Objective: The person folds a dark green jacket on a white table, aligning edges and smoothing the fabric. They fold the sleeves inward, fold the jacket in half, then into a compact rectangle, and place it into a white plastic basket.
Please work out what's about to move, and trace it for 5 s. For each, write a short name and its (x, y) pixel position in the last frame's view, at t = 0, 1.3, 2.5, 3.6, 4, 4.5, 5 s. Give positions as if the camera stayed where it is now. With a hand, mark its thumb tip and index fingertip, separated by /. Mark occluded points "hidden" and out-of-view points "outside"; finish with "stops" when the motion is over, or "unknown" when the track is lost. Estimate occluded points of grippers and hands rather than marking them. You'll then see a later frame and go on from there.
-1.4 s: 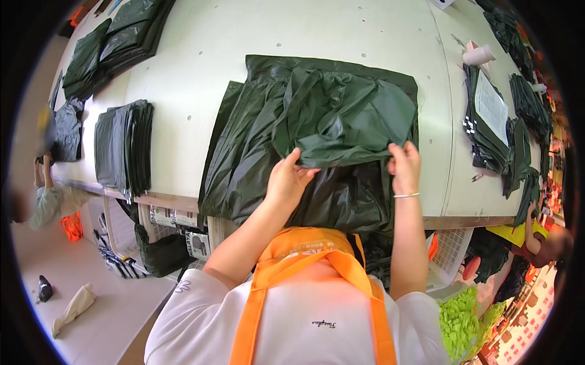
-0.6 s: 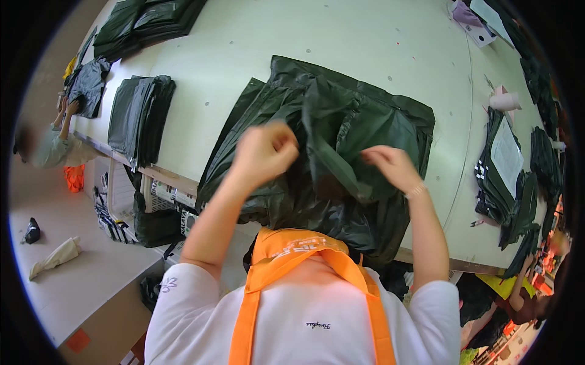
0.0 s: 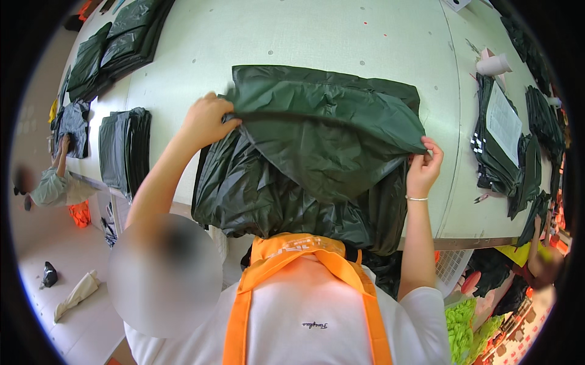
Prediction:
dark green jacket: (309, 160) (313, 156) (304, 158) (333, 153) (318, 158) (309, 152) (306, 153)
pink thread snips: (481, 197) (481, 197) (481, 197) (476, 204) (453, 143) (322, 59) (308, 76)
left hand: (231, 126)/(230, 114) (309, 203)/(315, 186) (280, 111)/(274, 92) (338, 111)/(319, 94) (304, 94)/(306, 84) (292, 102)/(303, 94) (295, 91)/(305, 86)
right hand: (421, 151)/(425, 143) (425, 132)/(425, 127) (351, 132)/(355, 111) (477, 210)/(479, 205) (446, 149)/(445, 141) (316, 78)/(314, 75) (302, 92)/(307, 84)

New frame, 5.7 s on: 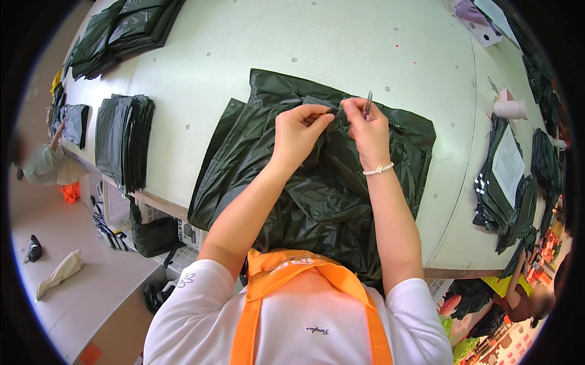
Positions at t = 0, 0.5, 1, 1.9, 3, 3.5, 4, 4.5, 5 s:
pink thread snips: (367, 106) (341, 114) (445, 164) (447, 209) stops
left hand: (330, 117)/(327, 111) (328, 118)/(328, 113) (215, 94)/(204, 85) (327, 157)/(342, 142) (326, 157)/(321, 150) (327, 149)/(326, 144) (334, 133)/(338, 119) (323, 100)/(323, 91) (330, 101)/(328, 94)
right hand: (348, 103)/(345, 108) (343, 119)/(348, 123) (442, 166)/(446, 168) (346, 186)/(344, 165) (341, 161)/(346, 158) (342, 154)/(347, 151) (346, 138)/(348, 132) (349, 135)/(349, 121) (352, 134)/(349, 122)

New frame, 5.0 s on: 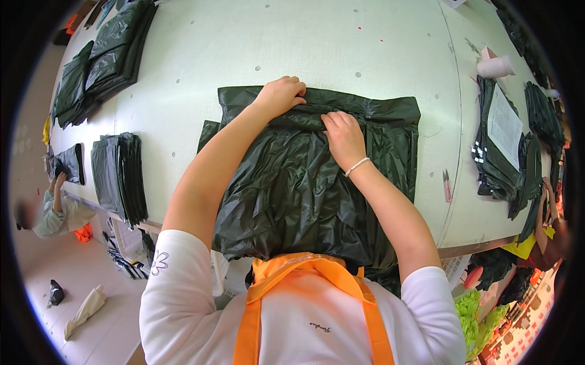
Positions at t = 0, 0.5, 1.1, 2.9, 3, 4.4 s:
left hand: (303, 100)/(299, 93) (303, 87)/(294, 85) (335, 121)/(333, 99) (329, 91)/(322, 92) (317, 90)/(311, 92) (292, 96)/(286, 98)
right hand: (330, 129)/(325, 117) (327, 130)/(324, 118) (337, 91)/(340, 88) (380, 104)/(381, 103) (380, 104)/(381, 103) (308, 103)/(307, 98)

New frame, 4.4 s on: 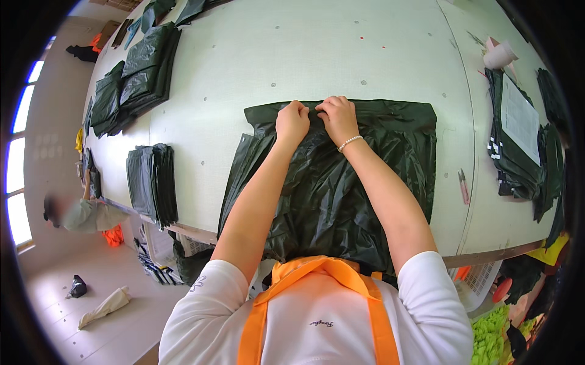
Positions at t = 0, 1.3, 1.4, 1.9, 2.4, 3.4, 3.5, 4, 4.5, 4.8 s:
dark green jacket: (329, 181) (358, 180) (359, 177) (355, 175) (355, 175) (346, 177) (347, 177) (348, 174) stops
pink thread snips: (463, 187) (462, 177) (456, 170) (442, 156) (421, 131) hidden hidden (413, 141) (410, 135) (411, 130)
left hand: (306, 109)/(301, 110) (409, 132)/(406, 126) (407, 128)/(404, 124) (319, 93)/(318, 93) (357, 144)/(361, 132) (392, 133)/(394, 123) (394, 132)/(394, 125) (392, 124)/(388, 122) (389, 117)/(387, 116) (391, 115)/(388, 116)
right hand: (320, 114)/(319, 110) (456, 179)/(461, 176) (450, 172)/(455, 168) (433, 155)/(439, 152) (411, 134)/(416, 132) (376, 332)/(382, 337) (398, 302)/(403, 307) (408, 147)/(415, 144) (404, 138)/(411, 137) (405, 134)/(412, 133)

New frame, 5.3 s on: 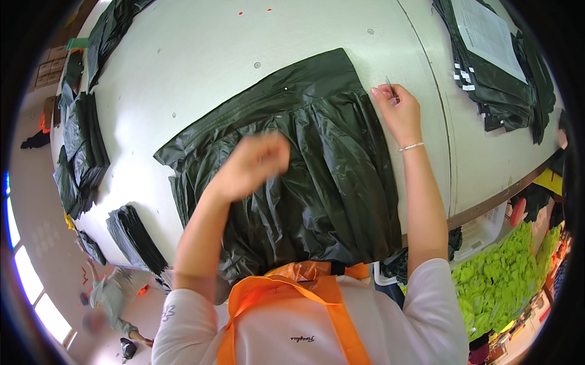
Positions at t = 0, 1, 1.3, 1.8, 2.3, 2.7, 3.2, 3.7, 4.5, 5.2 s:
dark green jacket: (288, 173) (291, 177) (292, 179) (292, 178) (293, 179) (292, 178) (291, 177) (291, 178) (290, 176) (260, 195)
pink thread snips: (392, 90) (385, 69) (381, 96) (363, 96) (360, 94) (379, 90) (383, 72) (378, 110) (363, 91) (210, 179)
left hand: (283, 168)/(281, 170) (346, 90)/(341, 85) (341, 90)/(338, 86) (340, 90)/(337, 88) (338, 87)/(341, 88) (339, 87)/(340, 86) (341, 89)/(340, 87) (336, 86)/(339, 88) (340, 86)/(342, 87) (193, 180)/(187, 185)
right hand: (370, 91)/(378, 90) (356, 76)/(358, 78) (375, 95)/(372, 97) (356, 98)/(361, 100) (352, 96)/(356, 97) (353, 88)/(352, 92) (356, 73)/(366, 75) (363, 108)/(369, 105) (353, 92)/(358, 96) (244, 151)/(243, 146)

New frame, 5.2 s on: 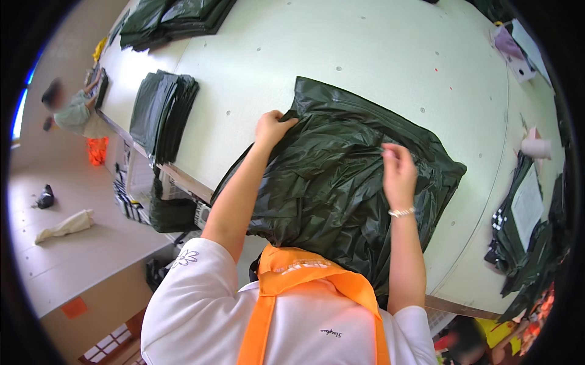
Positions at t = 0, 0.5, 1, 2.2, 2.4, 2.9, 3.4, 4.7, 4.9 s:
dark green jacket: (338, 182) (315, 180) (306, 178) (308, 177) (319, 168) (347, 191) (342, 235) outside (348, 234)
pink thread snips: (388, 151) (287, 104) (291, 100) (295, 100) (438, 153) (480, 257) (480, 257) hidden hidden
left hand: (295, 120)/(280, 118) (297, 124)/(296, 109) (291, 114)/(295, 112) (288, 112)/(290, 104) (258, 120)/(252, 108) (369, 195)/(361, 178) (391, 287)/(397, 277) unknown
right hand: (389, 151)/(388, 148) (305, 109)/(308, 105) (307, 101)/(313, 100) (322, 106)/(328, 100) (439, 156)/(444, 153) (454, 220)/(459, 217) (405, 240)/(402, 232) unknown

